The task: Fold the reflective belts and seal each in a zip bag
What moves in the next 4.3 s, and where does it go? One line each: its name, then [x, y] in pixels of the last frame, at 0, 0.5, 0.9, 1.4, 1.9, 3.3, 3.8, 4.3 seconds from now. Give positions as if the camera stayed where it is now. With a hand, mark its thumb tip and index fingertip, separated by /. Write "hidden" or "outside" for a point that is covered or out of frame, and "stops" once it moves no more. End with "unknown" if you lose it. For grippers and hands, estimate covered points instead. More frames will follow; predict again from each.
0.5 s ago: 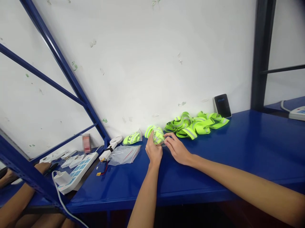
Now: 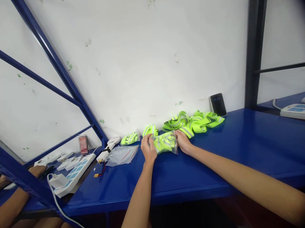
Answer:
zip bag with folded reflective belt: [165, 142] [163, 142] [166, 143] [164, 145] [163, 145] [160, 150] [156, 154] [155, 156]
left hand: [151, 138]/[153, 135] [153, 139]/[156, 139] [153, 139]/[156, 139] [147, 138]/[152, 137] [145, 138]/[149, 138] [164, 131]/[163, 136] [162, 137]/[161, 140] [161, 138]/[161, 141]
right hand: [174, 131]/[176, 135] [167, 139]/[166, 139] [172, 145]/[169, 137] [175, 143]/[170, 140] [171, 144]/[169, 138] [171, 130]/[171, 137] unknown

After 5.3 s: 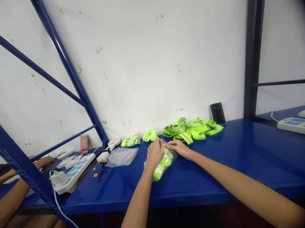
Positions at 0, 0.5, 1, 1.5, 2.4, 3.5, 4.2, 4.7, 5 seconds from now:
zip bag with folded reflective belt: [162, 163] [162, 162] [163, 161] [164, 161] [166, 161] [165, 157] [172, 169] [174, 173] [178, 177]
left hand: [162, 142]/[162, 144] [163, 144]/[165, 144] [165, 145]/[167, 145] [164, 141]/[165, 144] [165, 139]/[166, 144] [161, 139]/[161, 140] [164, 148]/[164, 150] [168, 155]/[167, 159] [168, 159]/[165, 163]
right hand: [166, 146]/[165, 149] [165, 147]/[166, 149] [164, 146]/[166, 147] [166, 145]/[166, 146] [167, 143]/[167, 145] [170, 143]/[168, 145] [168, 148]/[167, 150] [169, 154]/[170, 157] [169, 158]/[169, 160]

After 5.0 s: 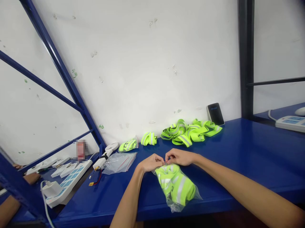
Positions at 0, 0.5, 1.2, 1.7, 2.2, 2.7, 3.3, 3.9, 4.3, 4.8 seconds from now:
zip bag with folded reflective belt: [176, 185] [179, 180] [180, 180] [177, 180] [126, 142] stops
neon reflective belt with black buckle: [177, 132] [177, 132] [177, 132] [177, 132] [177, 132] [175, 135] [171, 137] [168, 145] [166, 146] [165, 151]
left hand: [166, 164]/[164, 168] [171, 159]/[166, 166] [171, 159]/[170, 163] [162, 148]/[166, 156] [150, 144]/[155, 151] [155, 147]/[159, 154] [160, 150]/[157, 152] [162, 155]/[158, 143] [154, 149]/[156, 146] [137, 148]/[140, 148]
right hand: [167, 162]/[167, 164] [172, 158]/[177, 161] [172, 158]/[172, 160] [170, 156]/[172, 158] [147, 121]/[146, 126] [176, 139]/[176, 128] [159, 112]/[161, 111] [167, 138]/[158, 128] [165, 141]/[157, 139] [167, 139]/[155, 137]

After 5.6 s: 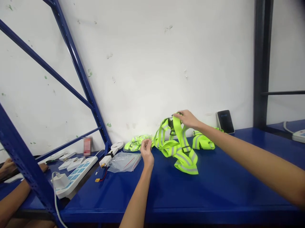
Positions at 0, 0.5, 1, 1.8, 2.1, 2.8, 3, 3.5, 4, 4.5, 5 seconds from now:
neon reflective belt with black buckle: [176, 143] [175, 138] [175, 152] [166, 146] [174, 145] [175, 156] [174, 162] [184, 169] [179, 168] [180, 167] [179, 164]
left hand: [151, 141]/[151, 142] [184, 152]/[183, 147] [171, 147]/[165, 135] [163, 126]/[162, 117] [161, 124]/[161, 118] [164, 125]/[161, 125] [163, 130]/[162, 127] [173, 147]/[175, 142] [169, 147]/[162, 137] [166, 146]/[172, 140] [168, 144]/[171, 141]
right hand: [174, 114]/[177, 119] [177, 120]/[177, 122] [173, 138]/[167, 135] [178, 129]/[176, 118] [187, 121]/[182, 116] [169, 144]/[164, 133] [166, 147]/[162, 138] [175, 148]/[172, 145] [173, 155]/[173, 153] [175, 140]/[168, 145] [179, 143]/[175, 142]

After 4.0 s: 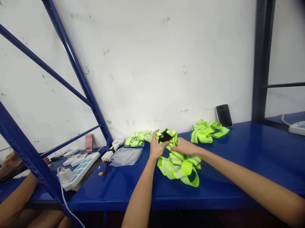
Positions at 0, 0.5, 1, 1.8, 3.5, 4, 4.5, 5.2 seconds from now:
neon reflective belt with black buckle: [177, 161] [178, 161] [177, 157] [173, 154] [184, 147] [177, 145] [170, 165] [176, 138]
left hand: [168, 142]/[161, 133] [165, 142]/[171, 135] [166, 139]/[170, 136] [167, 141]/[163, 133] [185, 166]/[180, 145] [159, 162]/[163, 153] [149, 142]/[150, 141] [172, 141]/[175, 143]
right hand: [172, 149]/[172, 148] [173, 135]/[167, 140] [178, 138]/[174, 137] [174, 144]/[172, 141] [188, 128]/[187, 127] [186, 137]/[180, 126] [187, 168]/[179, 170] [178, 132]/[175, 133]

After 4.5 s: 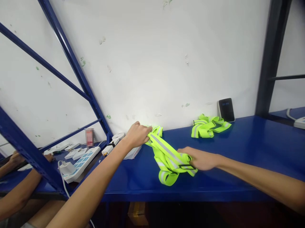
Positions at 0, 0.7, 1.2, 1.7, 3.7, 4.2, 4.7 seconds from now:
neon reflective belt with black buckle: [169, 158] [176, 132] [178, 132] [175, 136] [175, 144] [166, 136] [169, 132]
left hand: [148, 136]/[149, 135] [172, 135]/[175, 137] [178, 141]/[178, 145] [173, 138]/[173, 140] unknown
right hand: [187, 161]/[178, 163] [178, 125]/[175, 126] [185, 135]/[180, 133] [180, 138]/[174, 136] [184, 144]/[180, 145] [184, 122]/[179, 120] [176, 127]/[171, 128]

